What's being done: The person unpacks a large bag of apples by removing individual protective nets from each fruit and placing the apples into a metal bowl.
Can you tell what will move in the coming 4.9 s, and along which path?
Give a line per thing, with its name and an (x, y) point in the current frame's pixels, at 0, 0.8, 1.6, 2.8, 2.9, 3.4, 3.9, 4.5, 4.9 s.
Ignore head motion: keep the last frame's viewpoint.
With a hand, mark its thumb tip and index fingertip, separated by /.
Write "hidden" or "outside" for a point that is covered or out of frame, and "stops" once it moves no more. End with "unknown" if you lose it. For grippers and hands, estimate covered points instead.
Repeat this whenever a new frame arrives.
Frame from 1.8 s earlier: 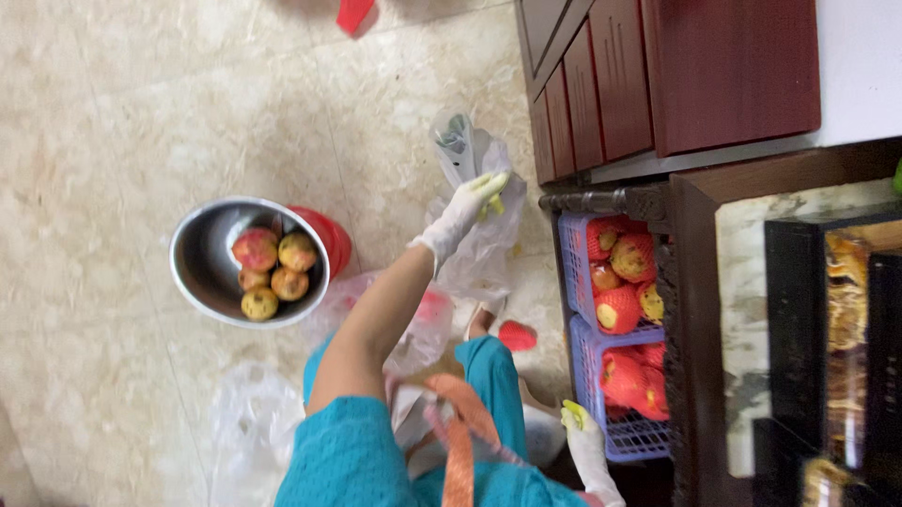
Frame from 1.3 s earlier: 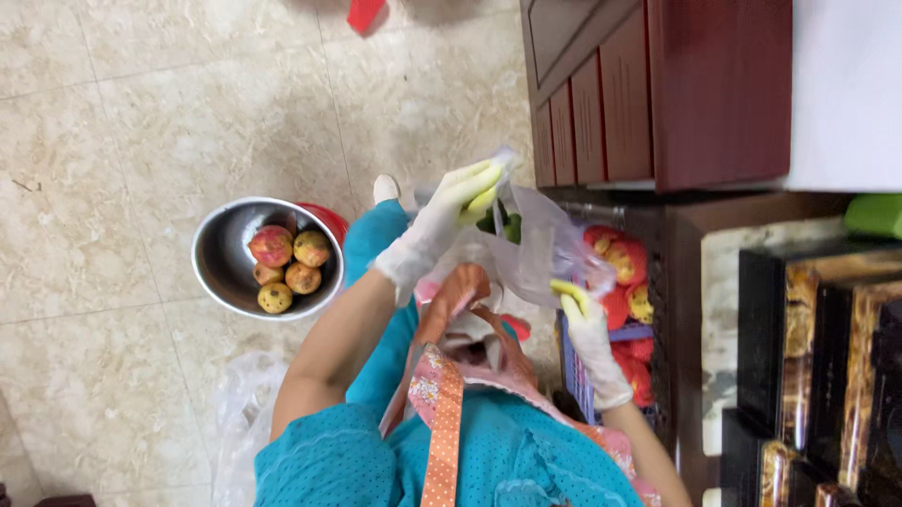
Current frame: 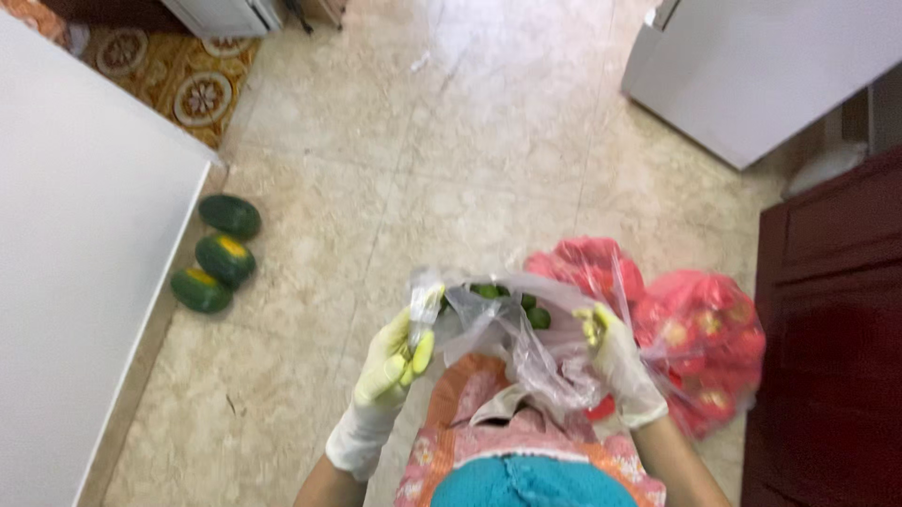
clear plastic bag: (514, 331) (456, 143) outside outside outside outside outside outside outside
left hand: (396, 368)/(437, 299) (384, 90)/(402, 95) outside outside outside outside outside outside outside
right hand: (598, 311)/(582, 316) (544, 179)/(534, 185) (584, 6)/(574, 13) outside outside outside outside outside outside

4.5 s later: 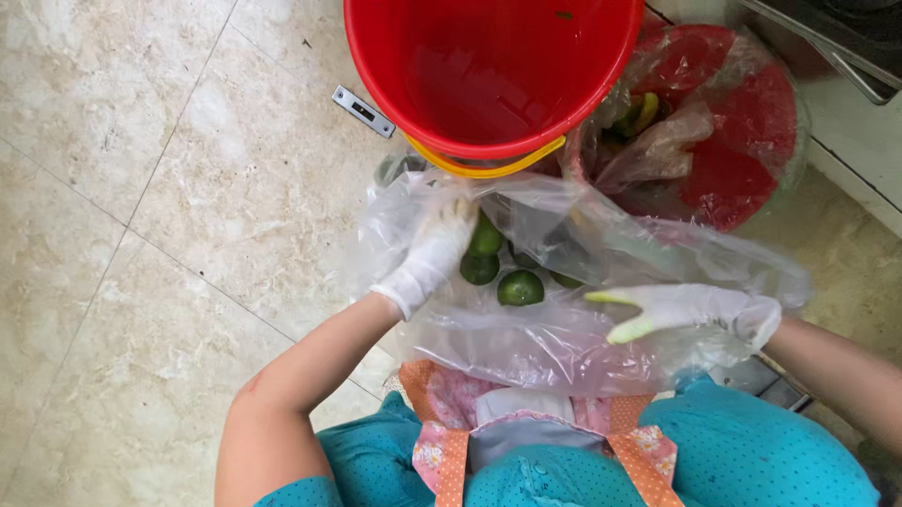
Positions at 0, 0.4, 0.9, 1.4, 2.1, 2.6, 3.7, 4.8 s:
clear plastic bag: (557, 289) (534, 285) (534, 285) (534, 285) (534, 285) (551, 282) (517, 281) (517, 281)
green lime: hidden hidden (483, 241) outside outside stops
green lime: hidden hidden (494, 305) outside outside hidden hidden hidden
green lime: hidden hidden hidden (534, 291) (679, 303) outside hidden outside
left hand: (454, 224)/(467, 188) (470, 253)/(508, 246) (467, 301)/(492, 273) outside outside (523, 310)/(518, 304) (465, 312)/(477, 286) (584, 415)/(609, 326)
right hand: (615, 339)/(592, 298) (538, 305)/(509, 259) (542, 307)/(536, 291) (560, 317)/(525, 275) (738, 342)/(639, 280) outside (578, 296)/(546, 267) outside

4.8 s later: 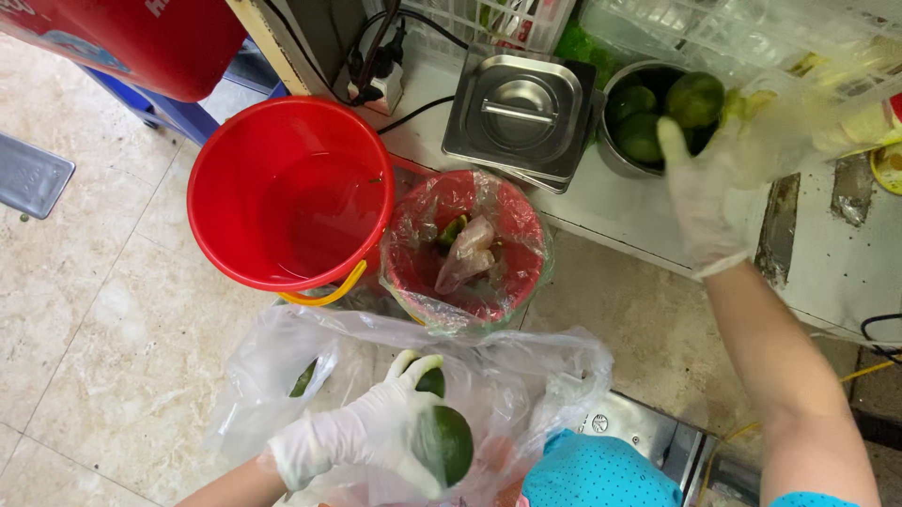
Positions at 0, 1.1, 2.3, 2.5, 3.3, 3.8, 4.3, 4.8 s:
green lime: (427, 380) (639, 81) stops
green lime: (443, 445) (710, 119) hidden hidden (706, 126) stops
green lime: hidden hidden (293, 312) (298, 310) (539, 306) (720, 166) stops
green lime: hidden hidden hidden hidden (557, 365) (678, 212) (692, 221) (698, 210)
green lime: hidden hidden hidden hidden (391, 403) (611, 254) (641, 203) (652, 198)
left hand: (424, 500)/(446, 408) (597, 201)/(613, 168) (290, 342)/(292, 307) (312, 334)/(307, 308) (390, 429)/(389, 389) (616, 295)/(626, 220) (635, 234)/(636, 171) (646, 259)/(653, 219)
right hand: (656, 119)/(725, 82) (653, 143)/(655, 109) (302, 338)/(289, 290) (304, 332)/(285, 293) (556, 339)/(555, 287) (713, 167)/(739, 166) (678, 216)/(742, 189) (676, 222)/(739, 192)

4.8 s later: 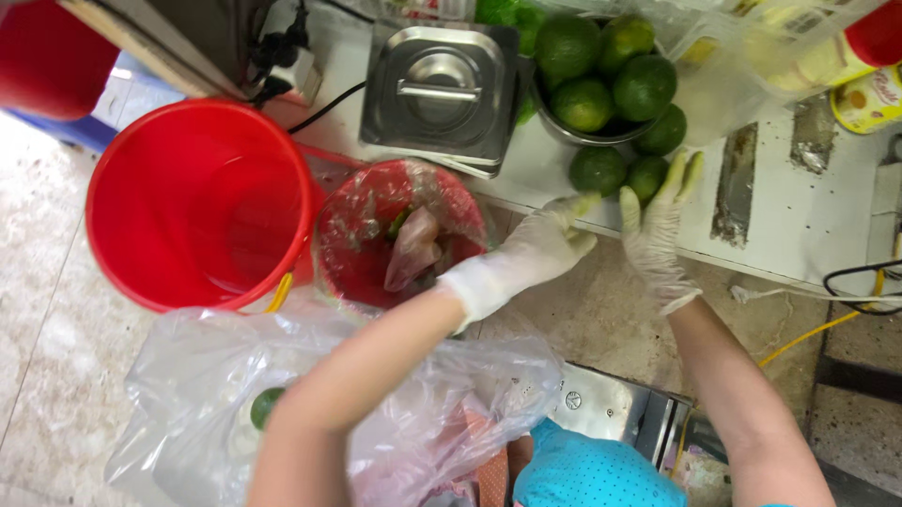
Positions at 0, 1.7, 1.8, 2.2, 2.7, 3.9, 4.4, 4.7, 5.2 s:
green lime: hidden (397, 447) (474, 312) (634, 18) (633, 29) stops
green lime: hidden hidden (347, 412) (443, 440) (730, 179) hidden (696, 165) stops
green lime: hidden hidden hidden hidden hidden hidden (423, 373) (519, 299) (775, 53)
green lime: hidden hidden hidden hidden hidden hidden (451, 418) (531, 359) (792, 114)
left hand: (591, 240)/(596, 196) (297, 394)/(323, 374) (337, 444)/(355, 408) (426, 488)/(464, 394) (518, 379)/(533, 323) (400, 379)/(405, 354) (420, 354)/(426, 347) (451, 341)/(451, 316) (439, 360)/(438, 329)
right hand: (626, 194)/(686, 157) (409, 474)/(362, 408) (468, 362)/(447, 280) (583, 90)/outside (675, 183)/(760, 146) (455, 360)/(451, 320) (430, 413)/(418, 346) (528, 324)/(506, 300) (823, 26)/(847, 23)

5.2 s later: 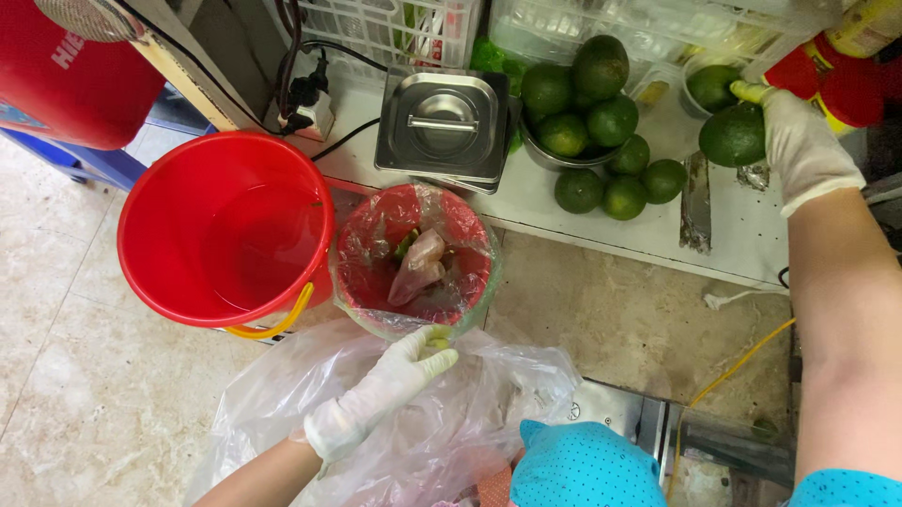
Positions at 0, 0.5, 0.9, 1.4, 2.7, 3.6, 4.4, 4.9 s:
clear plastic bag: (381, 415) (381, 415) (381, 415) outside hidden hidden hidden hidden
left hand: (451, 356)/(447, 332) (388, 339)/(391, 309) (213, 469)/(165, 431) outside unknown
right hand: (748, 66)/(765, 65) (669, 136)/(675, 126) (508, 393)/(491, 348) (339, 384)/(312, 382) unknown

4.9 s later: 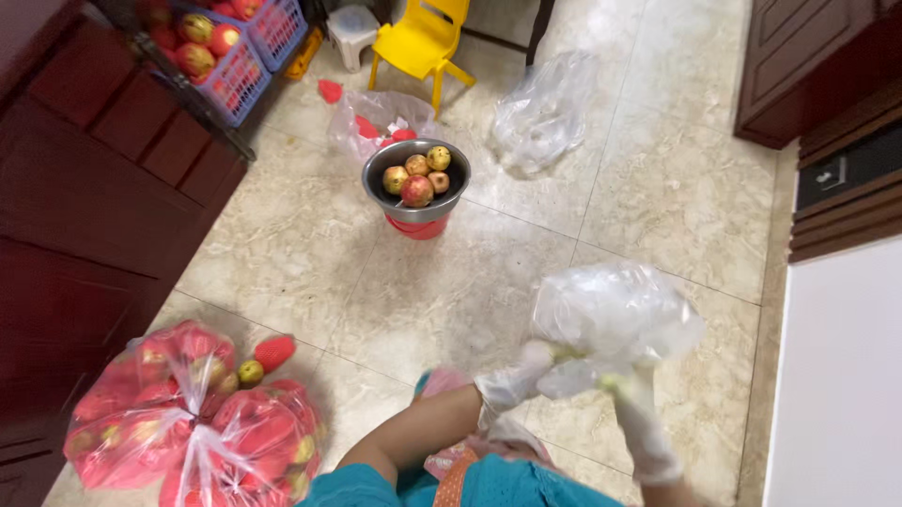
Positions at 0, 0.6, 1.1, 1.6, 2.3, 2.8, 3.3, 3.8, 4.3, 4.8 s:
clear plastic bag: (613, 321) (676, 108) (618, 51) (609, 72) outside outside outside outside outside outside
large empty clear plastic bag: (543, 113) (543, 113) (543, 113) (543, 113) outside outside outside outside outside outside
left hand: (578, 330)/(571, 303) (627, 115)/(616, 117) (528, 120)/(515, 126) (549, 125)/(536, 136) outside outside outside outside outside outside
right hand: (579, 364)/(622, 324) (675, 100)/(694, 80) (596, 65)/(582, 46) (598, 80)/(591, 80) outside outside outside outside outside outside

